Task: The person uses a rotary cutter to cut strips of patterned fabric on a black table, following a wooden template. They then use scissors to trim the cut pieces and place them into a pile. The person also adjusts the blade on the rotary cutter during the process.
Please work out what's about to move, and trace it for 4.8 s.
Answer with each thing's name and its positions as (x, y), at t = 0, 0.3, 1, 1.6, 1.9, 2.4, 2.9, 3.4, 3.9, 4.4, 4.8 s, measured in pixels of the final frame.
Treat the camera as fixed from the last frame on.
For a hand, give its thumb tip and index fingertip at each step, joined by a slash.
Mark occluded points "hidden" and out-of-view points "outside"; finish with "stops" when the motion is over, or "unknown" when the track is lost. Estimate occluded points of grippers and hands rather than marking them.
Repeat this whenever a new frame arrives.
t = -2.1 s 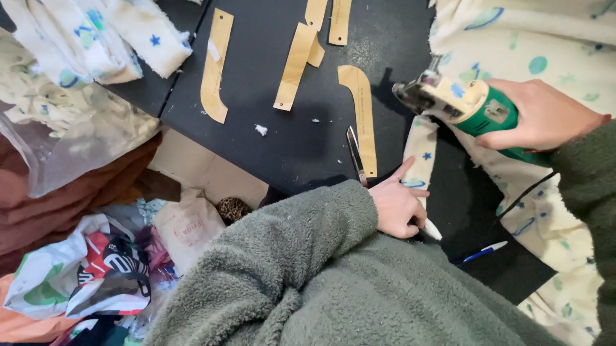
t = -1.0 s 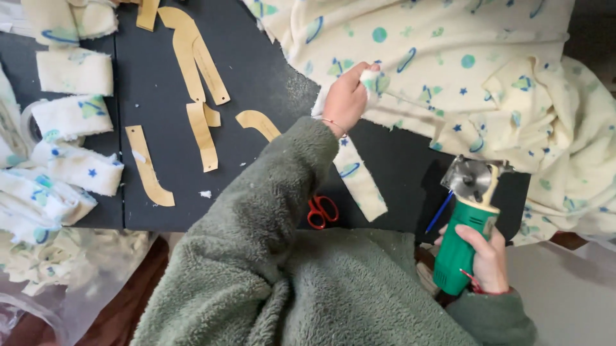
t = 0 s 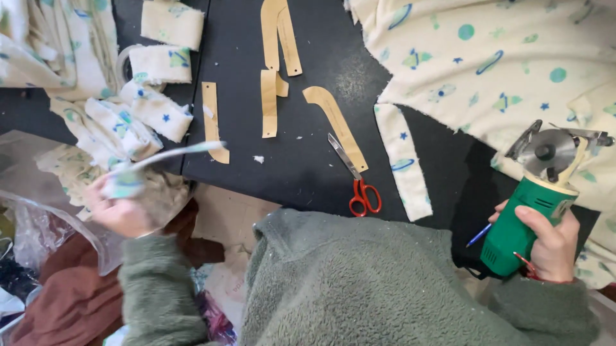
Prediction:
green electric rotary cutter: (535, 200) (517, 203) (485, 255) (495, 242) (522, 172) (518, 168) stops
red-handled scissors: (356, 178) (356, 178) (356, 178) (356, 178) (356, 178) (376, 171) (431, 228) (423, 242) (423, 233) (421, 238) (421, 232)
folded patterned fleece strip: (402, 161) (402, 161) (402, 161) (402, 161) (402, 161) (402, 161) (402, 161) (402, 161) (417, 143) (417, 143) (421, 147)
left hand: (114, 180)/(113, 175) (172, 166)/(170, 148) (391, 104)/(380, 85) (378, 184)/(372, 181) (353, 151)/(352, 136) (359, 166)/(361, 156) (404, 175)/(405, 156) (397, 213)/(398, 214) (404, 206)/(400, 210) stops
right hand: (523, 209)/(514, 202) (503, 215)/(498, 206) (470, 264)/(476, 248) (471, 249)/(505, 247) (501, 195)/(538, 189) (439, 196)/(449, 182) (434, 256)/(433, 235) (424, 268)/(415, 255) (418, 263)/(413, 244) (414, 270)/(414, 255) (412, 262)/(409, 248)

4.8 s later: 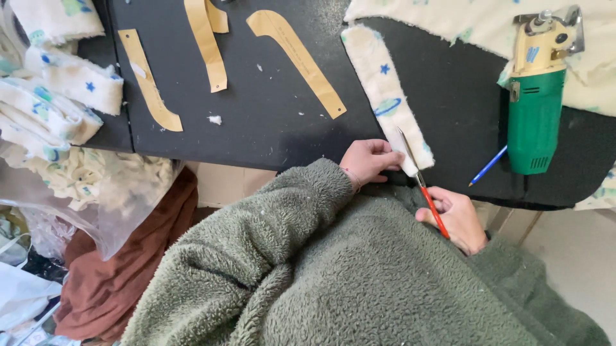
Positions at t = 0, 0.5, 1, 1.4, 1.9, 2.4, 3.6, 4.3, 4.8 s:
red-handled scissors: (423, 185) (424, 184) (421, 185) (420, 177) (420, 182) (416, 173) (414, 171) (410, 166) (410, 158)
folded patterned fleece strip: (387, 100) (395, 105) (397, 104) (402, 108) (404, 112) (407, 114) (401, 117) (397, 121) (399, 121)
left hand: (402, 156)/(399, 159) (400, 150)/(394, 150) (402, 154)/(397, 154) (401, 148)/(395, 149) (395, 135)/(388, 137) (396, 144)/(391, 145) (391, 128)/(385, 132) (389, 127)/(383, 128) (388, 126)/(385, 127)
right hand: (417, 215)/(415, 198) (420, 214)/(416, 202) (412, 215)/(413, 200) (413, 206)/(411, 197) (413, 213)/(411, 199) (408, 203)/(409, 196) (405, 200)/(407, 191) (400, 195)/(403, 190) (402, 183)/(402, 176)

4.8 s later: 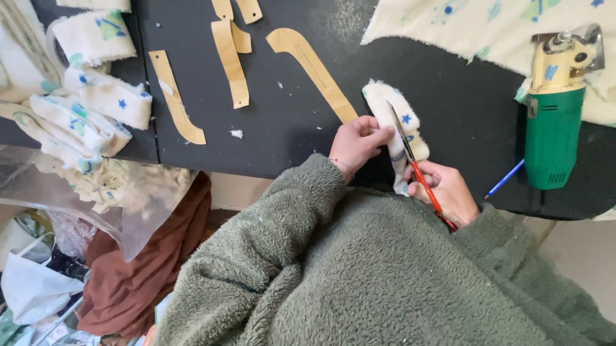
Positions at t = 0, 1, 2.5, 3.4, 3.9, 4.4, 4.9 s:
red-handled scissors: (413, 161) (413, 168) (425, 190) hidden hidden hidden (370, 34)
folded patterned fleece strip: (396, 130) (397, 137) (395, 176) outside (7, 237) outside outside
left hand: (391, 130)/(388, 130) (388, 142)/(389, 103) (378, 202)/(412, 171) outside (14, 228)/outside outside outside
right hand: (405, 186)/(406, 179) (411, 202)/(406, 185) (443, 242)/(420, 206) unknown

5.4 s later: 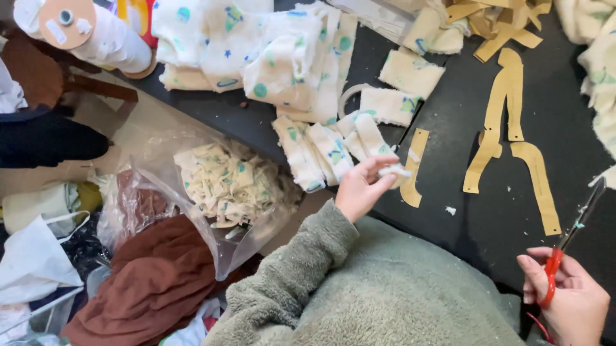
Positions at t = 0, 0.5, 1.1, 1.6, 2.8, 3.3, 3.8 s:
red-handled scissors: (560, 248) (561, 317) (582, 283) stops
large patterned fleece sheet: (599, 77) (599, 77) outside outside outside outside outside
folded patterned fleece strip: (390, 168) (461, 173) hidden hidden hidden hidden hidden
left hand: (391, 172)/(393, 153) (538, 200)/(551, 183) outside outside outside outside outside
right hand: (522, 259)/(529, 255) (571, 340)/(592, 332) outside outside unknown

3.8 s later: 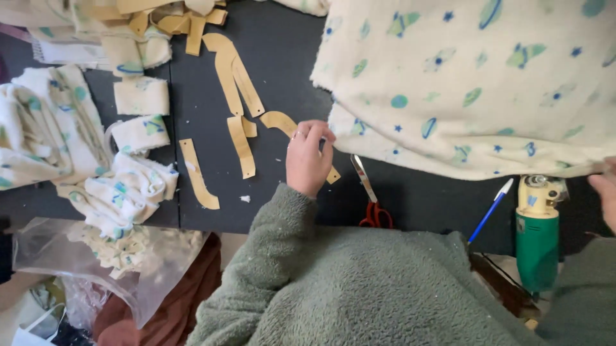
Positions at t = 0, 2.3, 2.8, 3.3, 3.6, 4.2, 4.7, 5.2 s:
blue and white pen: (490, 211) (490, 211) (490, 211) (490, 211) (490, 211) (485, 196) (423, 123) (480, 131)
long curved tan template: (287, 127) (287, 127) (287, 127) (287, 127) (287, 127) (301, 134) (357, 136) (354, 142)
large patterned fleece sheet: (472, 86) (479, 99) (480, 105) (430, 86) (430, 86) (430, 86) (430, 86) (442, 89)
left hand: (328, 142)/(328, 138) (365, 121)/(369, 113) (361, 114)/(359, 105) (405, 147)/(405, 114) (366, 162)/(365, 137) (292, 123)/(281, 118) (338, 122)/(339, 118) (328, 138)/(321, 138)

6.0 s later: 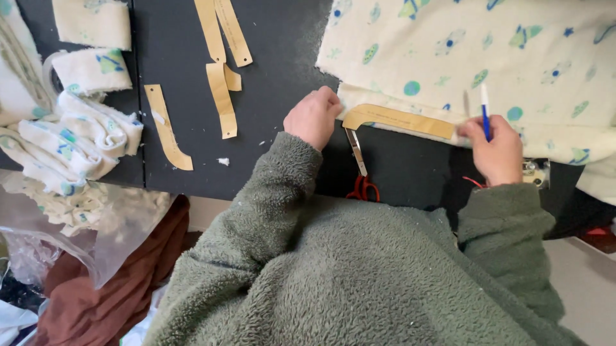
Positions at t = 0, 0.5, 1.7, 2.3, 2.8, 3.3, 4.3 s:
blue and white pen: (486, 115) (473, 100) (519, 97) (389, 88) (447, 96) (409, 108) (555, 137)
long curved tan template: (398, 119) (397, 108) stops
left hand: (339, 107)/(333, 105) (357, 112)/(359, 97) (401, 170)/(401, 112) (400, 175)/(391, 131) (396, 159)/(397, 113) (359, 113)/(373, 107) (446, 119)/(457, 113)
right hand: (470, 127)/(475, 128) (444, 115)/(453, 111) (487, 98)/(477, 102) (368, 103)/(366, 98) (414, 98)/(417, 94) (384, 116)/(384, 108) (508, 131)/(510, 129)

